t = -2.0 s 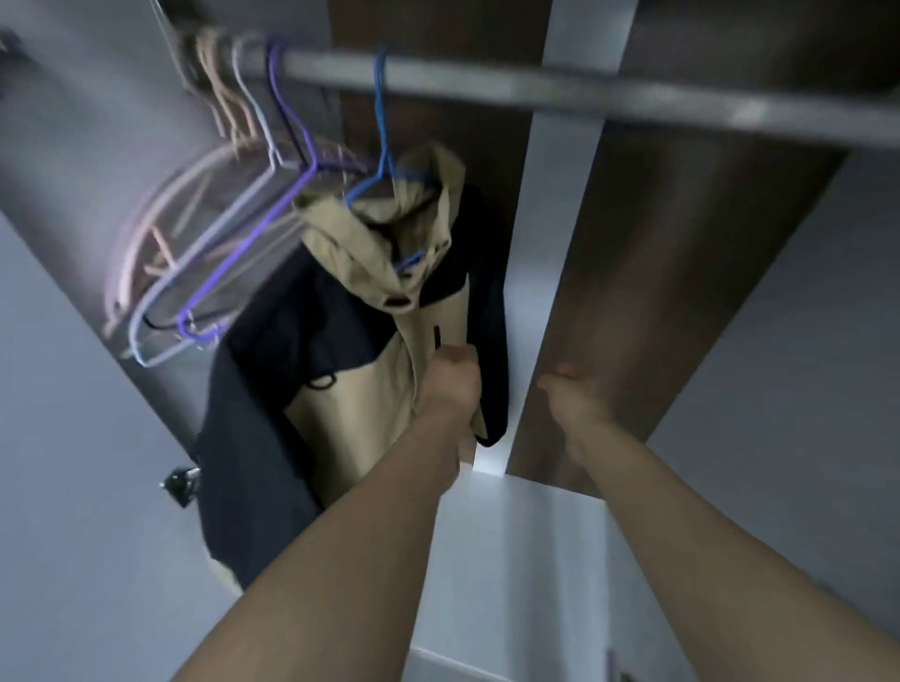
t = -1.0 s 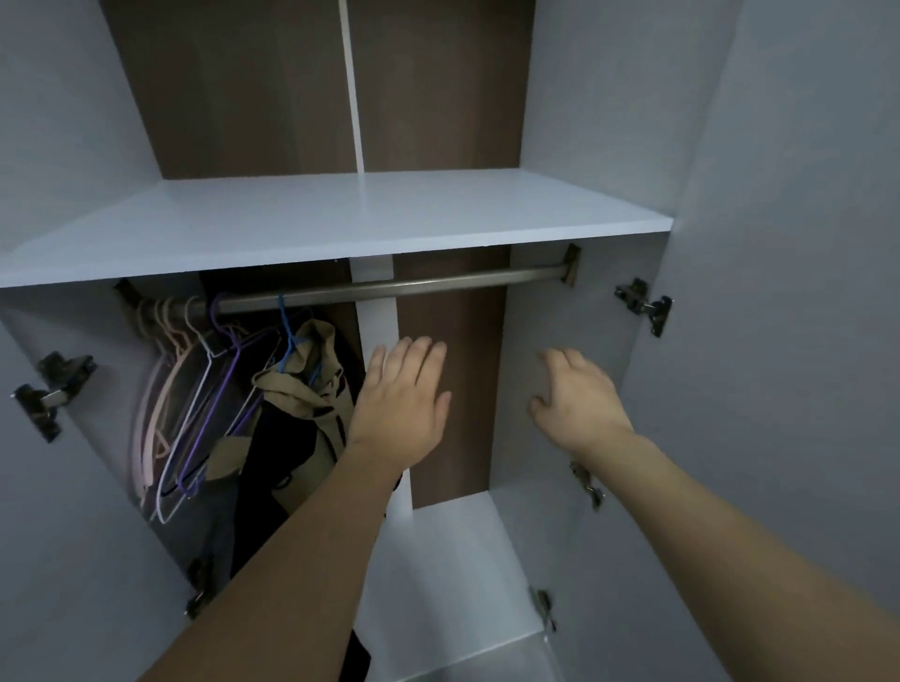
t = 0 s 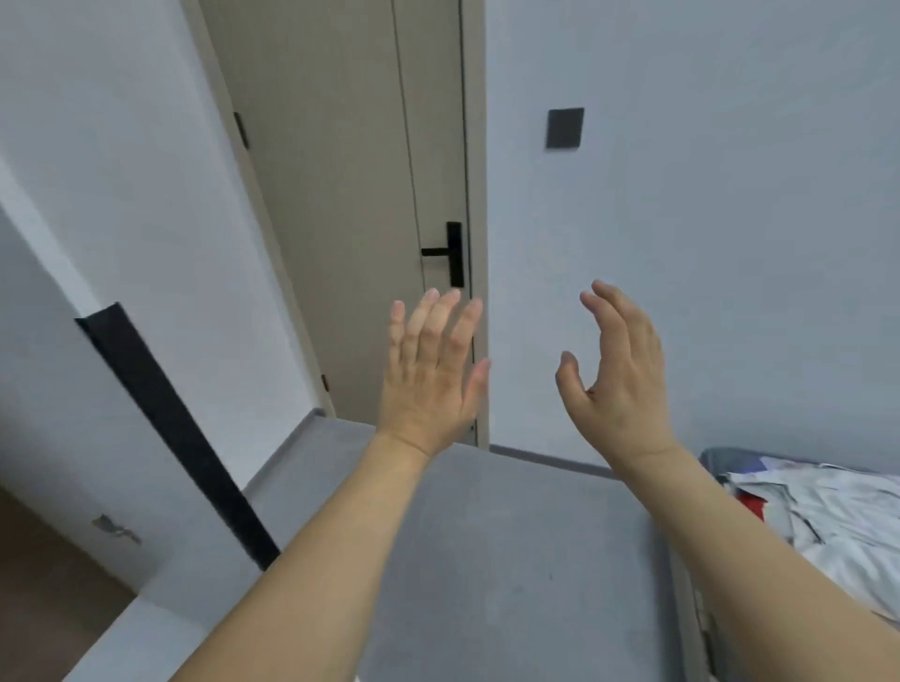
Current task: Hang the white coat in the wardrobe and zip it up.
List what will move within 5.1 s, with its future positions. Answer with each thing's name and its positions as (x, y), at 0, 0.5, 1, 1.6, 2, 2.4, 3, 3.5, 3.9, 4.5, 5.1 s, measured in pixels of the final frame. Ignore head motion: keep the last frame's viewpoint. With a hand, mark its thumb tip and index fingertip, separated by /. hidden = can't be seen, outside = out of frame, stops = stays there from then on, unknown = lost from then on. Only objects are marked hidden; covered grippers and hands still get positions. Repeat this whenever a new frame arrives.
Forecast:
white hooded coat with red stripes: (844, 527) (844, 527) (844, 527) (844, 527) outside outside outside outside hidden outside outside
left hand: (481, 354)/(468, 299) (662, 324)/(658, 301) (830, 375)/(829, 368) outside outside outside outside unknown
right hand: (572, 353)/(585, 297) (745, 387)/(767, 368) outside outside outside outside outside unknown

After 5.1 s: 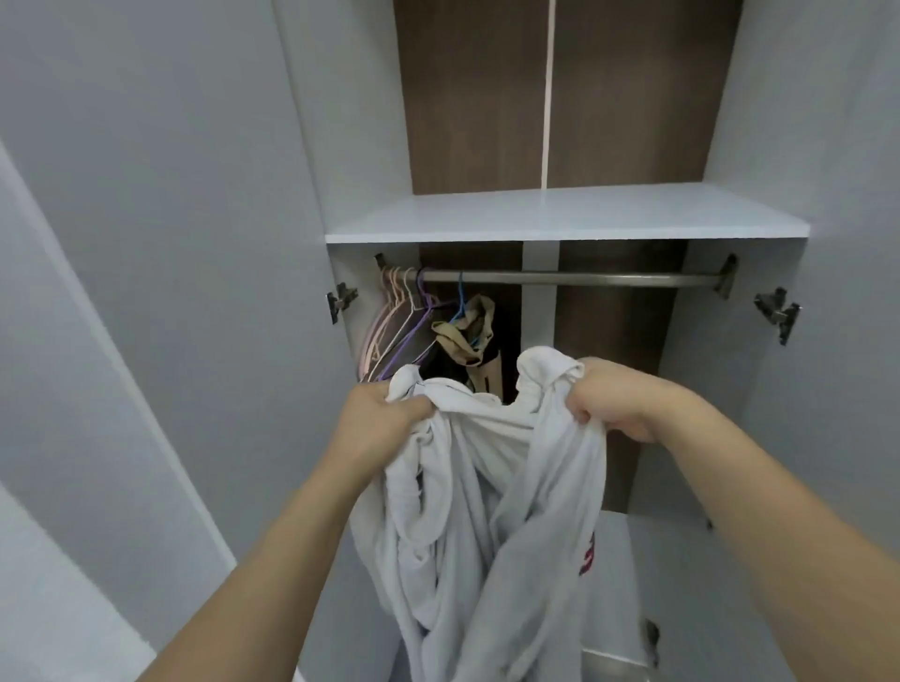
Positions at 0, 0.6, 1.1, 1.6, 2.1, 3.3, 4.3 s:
white hooded coat with red stripes: (485, 520) (539, 434) (532, 416) (505, 385) (499, 383) (543, 447) (585, 456)
purple hanger: (411, 330) (411, 330) (411, 330) (422, 310) (424, 316) (438, 396) (474, 377)
left hand: (428, 407)/(409, 423) (541, 323)/(541, 337) (499, 370)/(499, 373) (423, 321)/(419, 319) (415, 324)/(413, 325) (438, 352)/(419, 395) (472, 348)/(455, 387)
right hand: (578, 411)/(557, 397) (537, 407)/(538, 384) (555, 312)/(545, 311) (518, 310)/(515, 317) (518, 308)/(523, 309) (528, 342)/(533, 344) (579, 316)/(586, 329)

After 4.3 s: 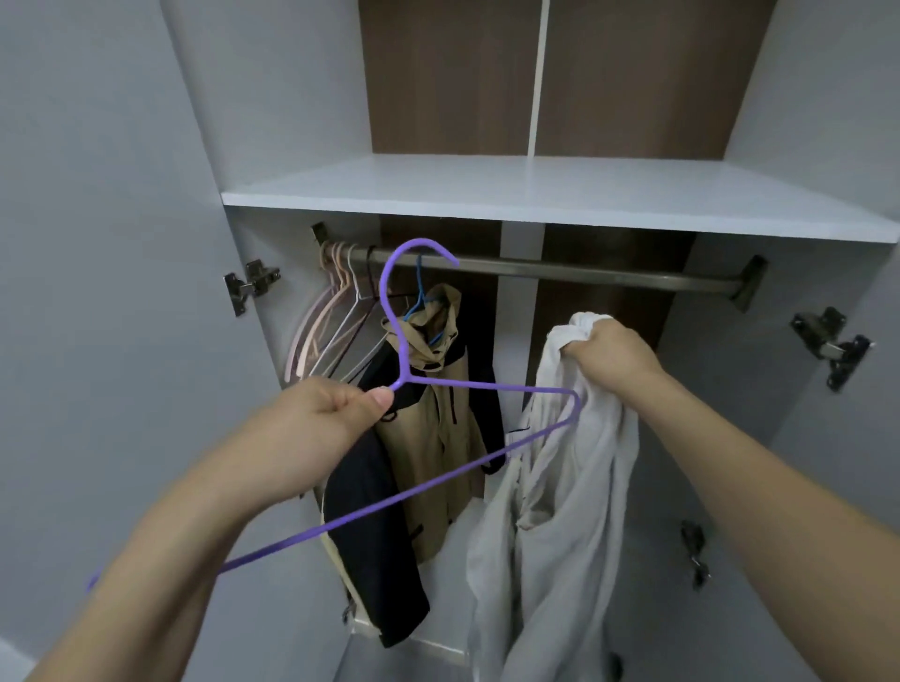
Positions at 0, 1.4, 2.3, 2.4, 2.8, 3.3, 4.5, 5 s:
white hooded coat with red stripes: (555, 513) (615, 496) (605, 476) (597, 474) (573, 486) (525, 476) (506, 449) (463, 401)
purple hanger: (394, 429) (512, 476) (559, 358) (562, 353) (591, 366) (546, 376) (507, 316) (461, 292)
left hand: (392, 385)/(356, 450) (517, 444)/(486, 481) (532, 502)/(467, 468) (533, 508)/(486, 481) (429, 428)/(441, 437) (429, 314)/(435, 328) (462, 339)/(462, 328) (430, 310)/(427, 312)
right hand: (562, 329)/(570, 346) (602, 340)/(605, 339) (574, 309)/(568, 322) (574, 312)/(589, 329) (585, 323)/(631, 325) (542, 337)/(555, 342) (527, 323)/(536, 330) (488, 315)/(488, 305)

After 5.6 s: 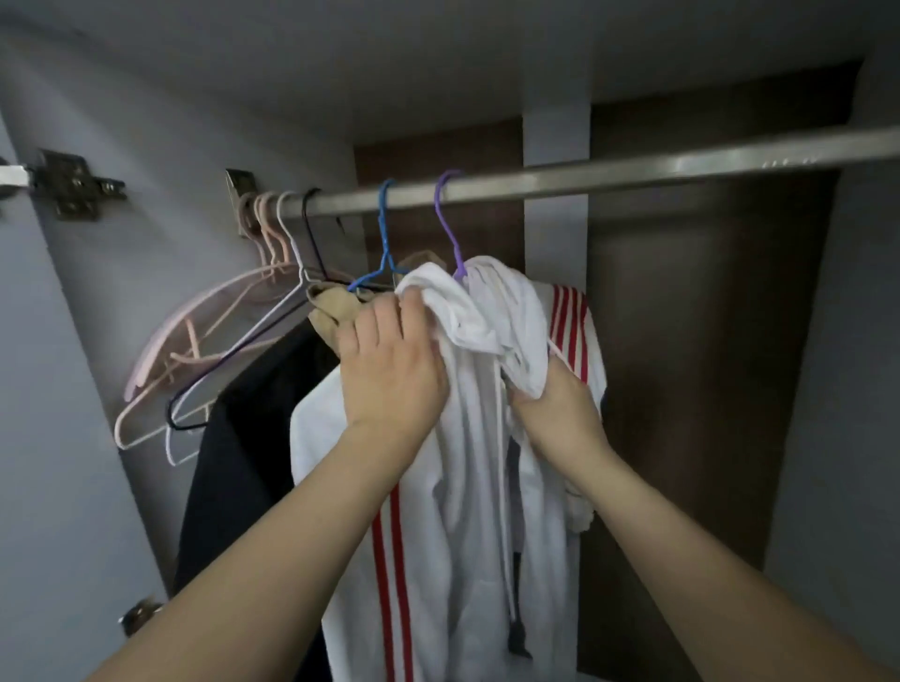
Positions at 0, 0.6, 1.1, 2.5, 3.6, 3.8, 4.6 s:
white hooded coat with red stripes: (457, 485) (436, 487) (424, 581) (440, 653) outside stops
left hand: (424, 346)/(404, 303) outside outside outside outside outside outside
right hand: (514, 375)/(514, 354) (565, 615)/(554, 606) outside outside outside outside outside

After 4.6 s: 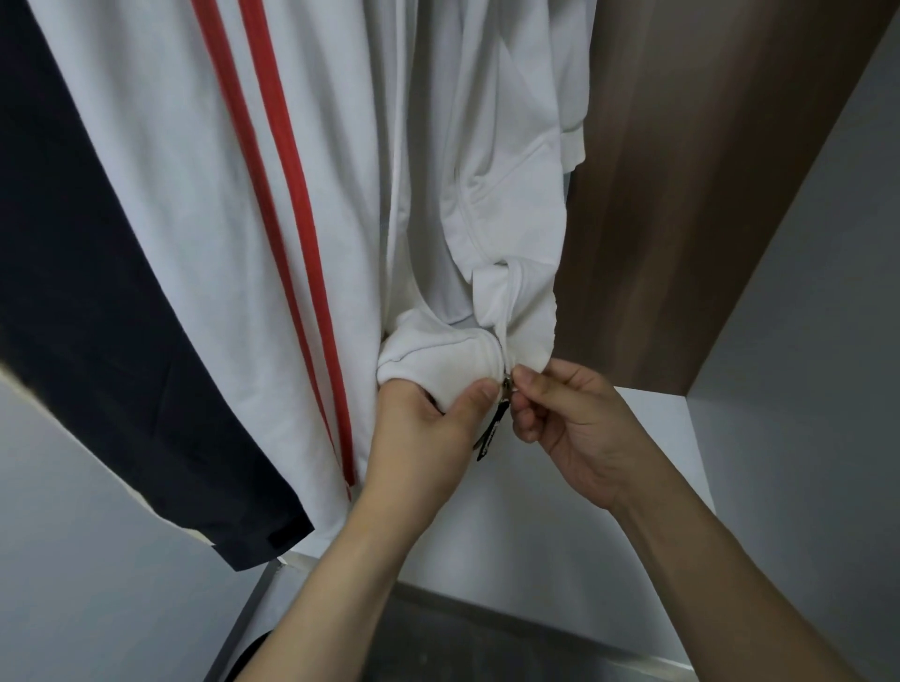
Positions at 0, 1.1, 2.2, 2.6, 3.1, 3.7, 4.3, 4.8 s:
white hooded coat with red stripes: (352, 225) (387, 205) (389, 163) (378, 152) (362, 97) outside outside outside
left hand: (490, 376)/(491, 364) (502, 429)/(500, 437) (489, 303)/(472, 320) (459, 230)/(439, 248) (455, 83)/(447, 90) outside unknown
right hand: (512, 373)/(509, 388) (523, 358)/(524, 371) (535, 375)/(530, 352) (552, 400)/(551, 375) (527, 346)/(545, 362) outside outside outside

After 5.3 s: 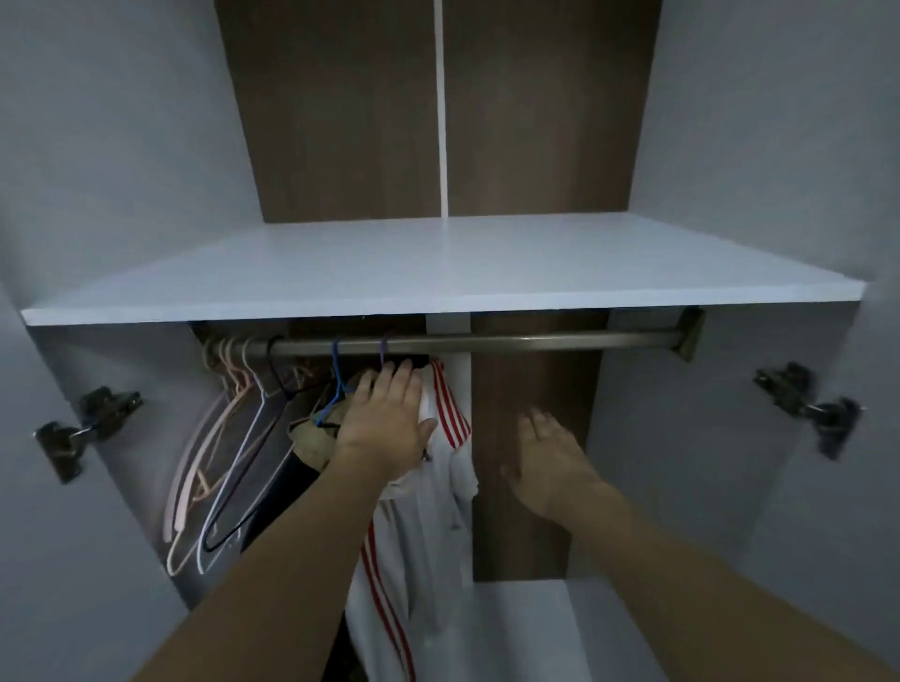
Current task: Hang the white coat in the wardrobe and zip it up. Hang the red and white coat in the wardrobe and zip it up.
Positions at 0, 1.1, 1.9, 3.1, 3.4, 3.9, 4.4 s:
white hooded coat with red stripes: (419, 520) (354, 655) hidden hidden hidden hidden hidden
left hand: (433, 411)/(416, 363) outside unknown
right hand: (502, 458)/(522, 404) outside unknown

